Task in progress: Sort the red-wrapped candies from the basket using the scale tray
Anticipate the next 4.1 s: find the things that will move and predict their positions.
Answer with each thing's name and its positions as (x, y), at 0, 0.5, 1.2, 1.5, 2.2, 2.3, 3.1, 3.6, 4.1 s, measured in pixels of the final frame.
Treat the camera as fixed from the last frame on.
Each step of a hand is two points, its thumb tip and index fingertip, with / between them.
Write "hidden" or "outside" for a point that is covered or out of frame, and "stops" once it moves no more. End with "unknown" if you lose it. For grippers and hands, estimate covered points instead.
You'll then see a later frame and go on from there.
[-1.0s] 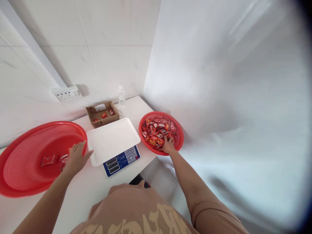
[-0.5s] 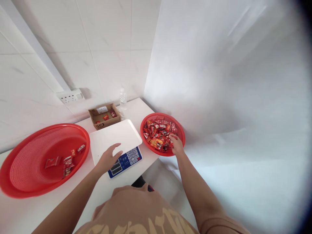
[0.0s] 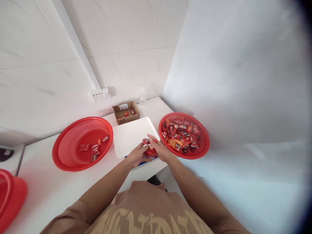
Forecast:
dark red wrapped candy: (146, 142) (140, 139) (134, 134) stops
red candy with round logo: (152, 153) (148, 145) (143, 138) (143, 138) (143, 138) (143, 138) (143, 138) (144, 139) (145, 141)
red candy with white lettering: hidden (138, 146) (136, 147) (133, 144) stops
long red snack packet: hidden hidden hidden hidden (193, 140) (195, 139) (145, 152) (139, 141) (138, 138)
left hand: (151, 144)/(151, 142) (137, 137)/(139, 139) (137, 148)/(139, 142) (136, 150)/(136, 144) (137, 153)/(137, 149) (137, 153)/(137, 149) (138, 152)/(137, 151) (136, 152)/(136, 144) (138, 154)/(139, 147)
right hand: (150, 139)/(147, 135) (144, 136)/(146, 133) (146, 146)/(143, 141) (183, 136)/(191, 130) (192, 140)/(193, 137) (195, 139)/(197, 136) (152, 149)/(154, 146) (143, 141)/(141, 138) (148, 145)/(143, 143)

